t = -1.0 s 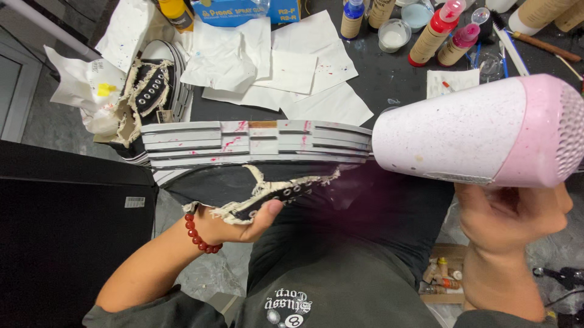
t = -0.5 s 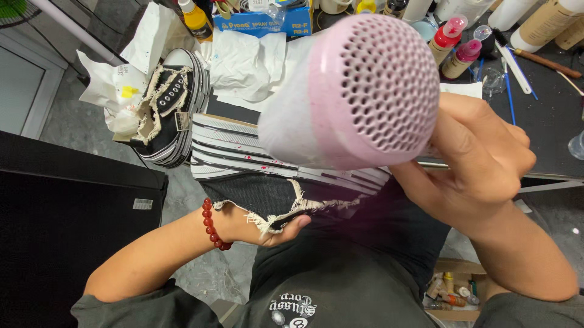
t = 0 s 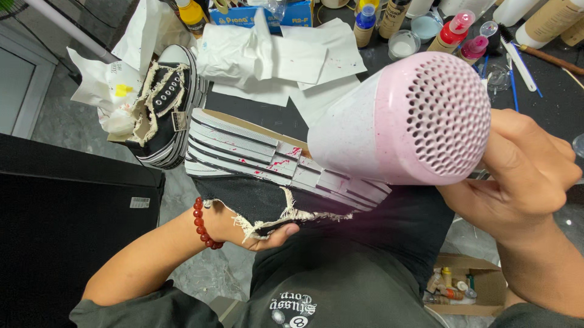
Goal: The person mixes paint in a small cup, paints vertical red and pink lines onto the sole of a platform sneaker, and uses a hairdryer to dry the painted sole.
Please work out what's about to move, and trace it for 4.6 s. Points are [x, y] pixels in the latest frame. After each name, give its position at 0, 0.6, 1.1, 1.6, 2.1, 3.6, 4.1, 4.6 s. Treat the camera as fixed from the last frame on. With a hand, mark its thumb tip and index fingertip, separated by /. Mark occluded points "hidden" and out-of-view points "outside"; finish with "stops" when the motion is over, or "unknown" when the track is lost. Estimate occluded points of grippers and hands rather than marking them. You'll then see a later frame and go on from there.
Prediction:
paint-splattered black platform sneaker: [278, 178] [282, 180] [297, 173] [295, 164] [293, 155] [288, 156] [298, 155] [309, 161]
pink and white hairdryer: [401, 123] [355, 125] [343, 55] [366, 85] [404, 167] [415, 262] [411, 167] [404, 76]
left hand: [287, 229]/[283, 212] [272, 188]/[290, 193] [301, 224]/[313, 207] [286, 197]/[300, 182] [280, 175]/[288, 173] [280, 152]/[274, 164] [292, 154]/[289, 164] [307, 203]/[304, 191]
right hand: [435, 140]/[457, 118] [390, 139]/[414, 109] [386, 97]/[408, 56] [394, 120]/[423, 89] [422, 174]/[447, 157] [404, 230]/[421, 213] [407, 182]/[429, 162] [401, 125]/[426, 106]

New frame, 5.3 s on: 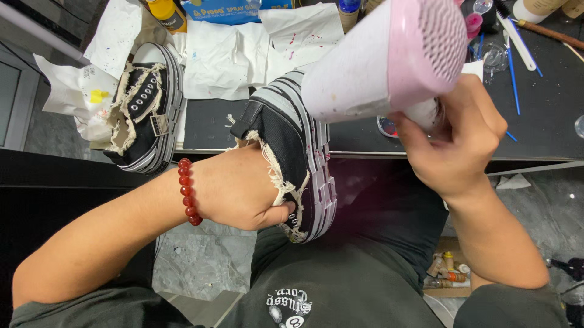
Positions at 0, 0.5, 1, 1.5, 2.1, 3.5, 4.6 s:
paint-splattered black platform sneaker: [290, 157] [284, 142] [264, 131] [276, 134] [298, 123] [288, 121] [228, 175]
pink and white hairdryer: [388, 62] [396, 106] [409, 190] [454, 178] [452, 177] [376, 214] [556, 75]
left hand: [290, 210]/[290, 192] [279, 184]/[288, 170] [258, 125]/[258, 136] [253, 110]/[272, 122] [237, 132]/[265, 115] [223, 136]/[235, 101] [164, 179]/[177, 159]
right hand: [395, 105]/[428, 73] [412, 138]/[434, 112] [408, 185]/[429, 165] [428, 192]/[462, 166] [416, 184]/[435, 166] [353, 210]/[370, 190] [542, 123]/[572, 103]

